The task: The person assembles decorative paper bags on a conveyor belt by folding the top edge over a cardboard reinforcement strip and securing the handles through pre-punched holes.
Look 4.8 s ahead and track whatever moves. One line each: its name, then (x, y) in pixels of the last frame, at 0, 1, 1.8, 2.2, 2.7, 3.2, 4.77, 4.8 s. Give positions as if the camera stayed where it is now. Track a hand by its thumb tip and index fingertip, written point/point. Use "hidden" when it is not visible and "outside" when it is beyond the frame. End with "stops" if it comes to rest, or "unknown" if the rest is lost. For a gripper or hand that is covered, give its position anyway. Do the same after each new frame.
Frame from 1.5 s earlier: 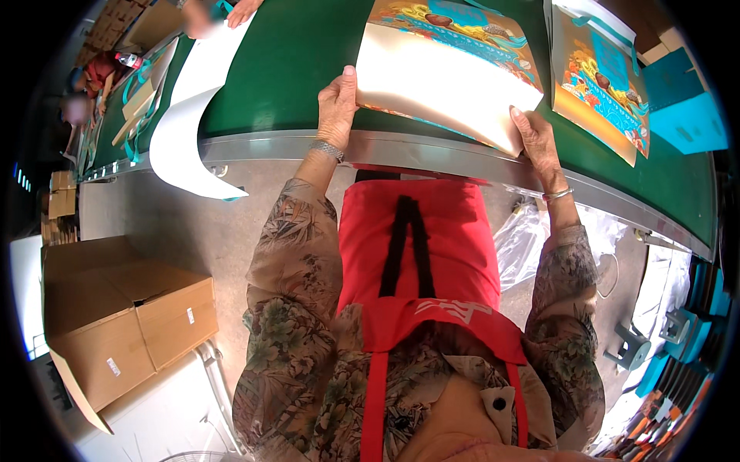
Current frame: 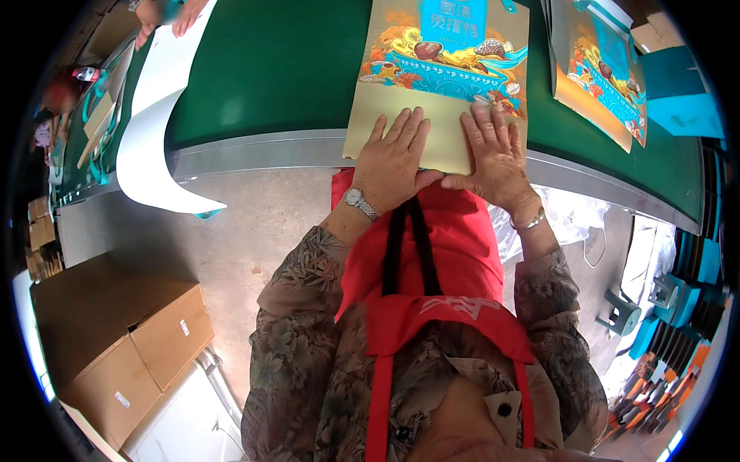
gold and teal paper bag: (442, 75) (441, 67) (434, 100) (441, 100) (487, 35) outside (416, 81) (416, 81)
left hand: (439, 174)/(425, 121) (397, 148)/(369, 123) (374, 119)/(327, 89) (378, 80)/(341, 58) outside outside (372, 155)/(375, 136) (370, 154)/(374, 136)
right hand: (443, 174)/(468, 115) (493, 178)/(478, 160) (445, 191)/(436, 189) (435, 199)/(429, 197) (441, 147)/(435, 142) (433, 90)/(429, 85) (415, 156)/(416, 131) (413, 155)/(414, 130)

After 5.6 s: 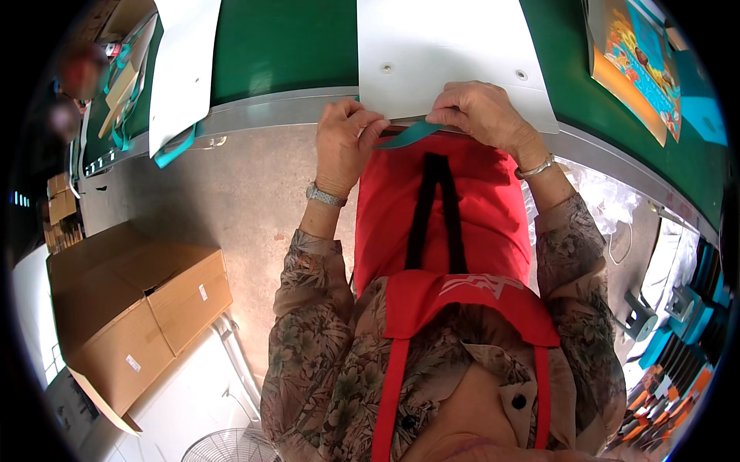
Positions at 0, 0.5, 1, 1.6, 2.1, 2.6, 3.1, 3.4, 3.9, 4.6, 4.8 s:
gold and teal paper bag: (445, 52) (442, 48) (446, 54) (451, 58) (456, 51) (452, 53) (456, 68) (453, 60) (457, 45) (457, 48) (457, 58)
left hand: (382, 123)/(379, 117) (393, 134)/(388, 107) (432, 162)/(412, 111) (443, 160)/(439, 110) (429, 162)/(435, 113) (421, 150)/(406, 112) (391, 168)/(393, 142) (379, 127)/(371, 118) (391, 59)/(365, 82) (391, 74)/(353, 95) (395, 90)/(353, 100)
right hand: (433, 118)/(440, 115) (433, 115)/(448, 108) (469, 121)/(481, 115) (504, 109)/(518, 96) (445, 162)/(460, 111) (504, 147)/(523, 112) (536, 166)/(530, 151) (546, 139)/(548, 136) (542, 82)/(545, 105) (504, 89)/(519, 93) (500, 104)/(516, 110)

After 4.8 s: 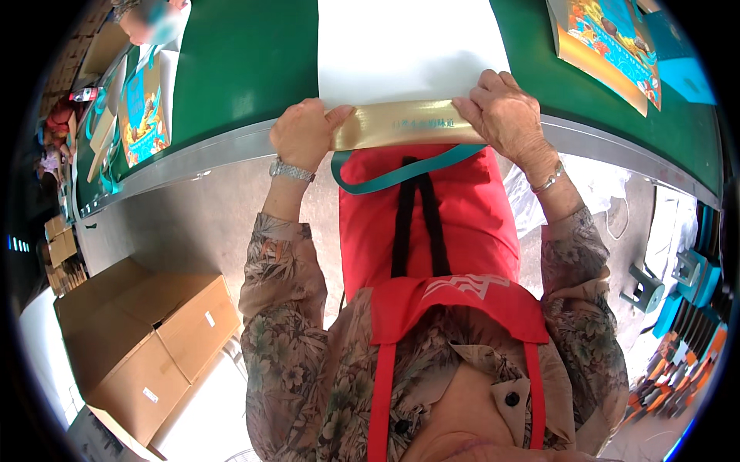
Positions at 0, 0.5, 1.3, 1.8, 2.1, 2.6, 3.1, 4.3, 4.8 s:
gold and teal paper bag: (410, 64) (422, 58) (429, 13) (410, 60) (389, 127) (399, 27) (402, 33) hidden (589, 12)
left hand: (354, 107)/(316, 123) (357, 103)/(320, 87) (407, 124)/(382, 82) (373, 211)/(372, 159) (365, 279)/(357, 210) (187, 106)/(171, 95) (321, 71)/(321, 72) unknown
right hand: (461, 104)/(480, 106) (394, 123)/(392, 83) (456, 112)/(456, 75) (525, 136)/(521, 94) (511, 152)/(494, 122) (486, 73)/(495, 80) (480, 74)/(506, 68) unknown

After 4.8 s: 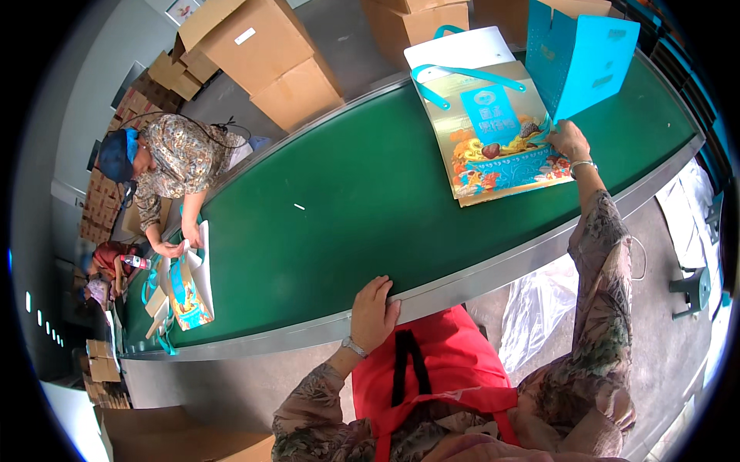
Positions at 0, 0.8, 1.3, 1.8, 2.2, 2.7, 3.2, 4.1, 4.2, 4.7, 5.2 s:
left hand: (398, 302)/(391, 277) (408, 298)/(398, 281) (344, 290)/(348, 284) outside outside (377, 293)/(360, 280) (355, 285)/(350, 280) (362, 287)/(358, 285) stops
right hand: (547, 139)/(556, 127) (444, 247)/(439, 214) (412, 270)/(414, 249) (416, 265)/(421, 252) (418, 262)/(419, 250) (413, 267)/(419, 257) stops

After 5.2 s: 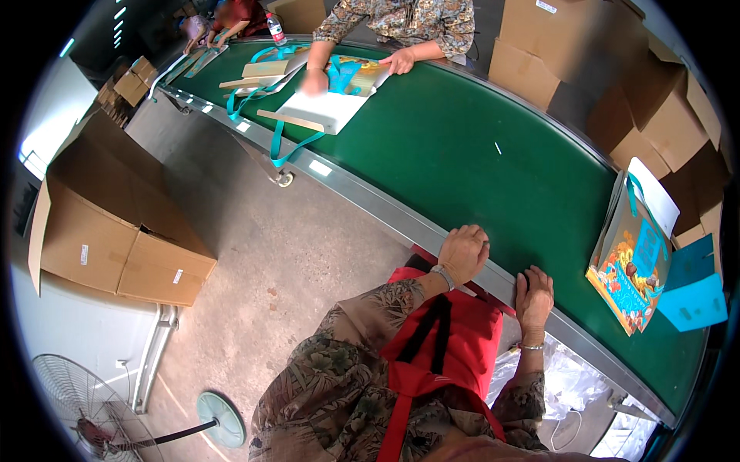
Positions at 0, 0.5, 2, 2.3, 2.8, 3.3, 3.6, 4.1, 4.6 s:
gold and teal paper bag: (636, 251) (636, 251) (633, 240) (636, 265) (604, 268) (550, 299) (545, 308) (548, 316) (476, 206)
stack of gold and teal paper bags: (631, 253) (631, 253) (631, 242) (633, 266) (600, 269) (546, 300) (541, 308) (546, 316) (475, 206)
left hand: (485, 246)/(483, 241) (478, 244)/(477, 237) (479, 252)/(478, 250) (494, 262)/(490, 261) (525, 264)/(514, 243) (528, 300)/(529, 296) (519, 289)/(527, 294) (517, 300)/(520, 297) (353, 180)/(383, 168)
right hand: (522, 276)/(529, 271) (608, 324)/(588, 320) (609, 267)/(610, 260) (615, 294)/(613, 288) (589, 318)/(587, 310) (555, 347)/(550, 335) (558, 344)/(553, 330) (527, 373)/(521, 357) (510, 299)/(516, 280)

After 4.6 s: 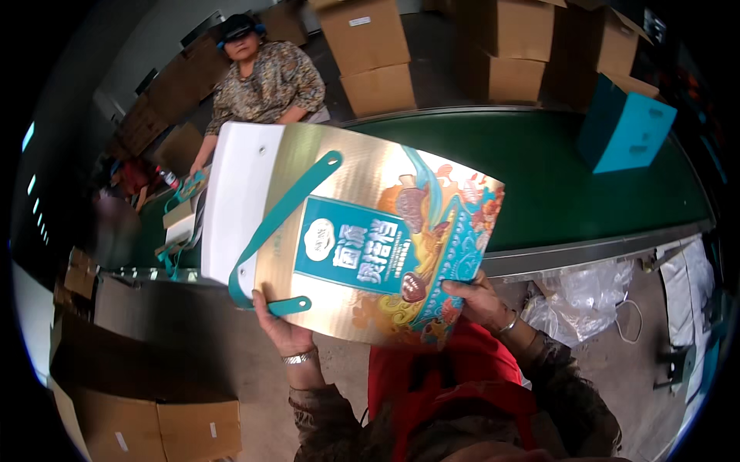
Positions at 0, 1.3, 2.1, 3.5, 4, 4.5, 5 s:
gold and teal paper bag: (353, 243) (291, 285) (296, 286) hidden hidden hidden hidden
stack of gold and teal paper bags: (353, 243) (288, 281) (247, 293) stops
left hand: (255, 292)/(274, 266) (307, 342)/(303, 323) (428, 332)/(413, 321) (440, 334)/(434, 330) stops
right hand: (446, 286)/(439, 267) (464, 284)/(463, 262) (517, 354)/(517, 343) (525, 349)/(525, 339) stops

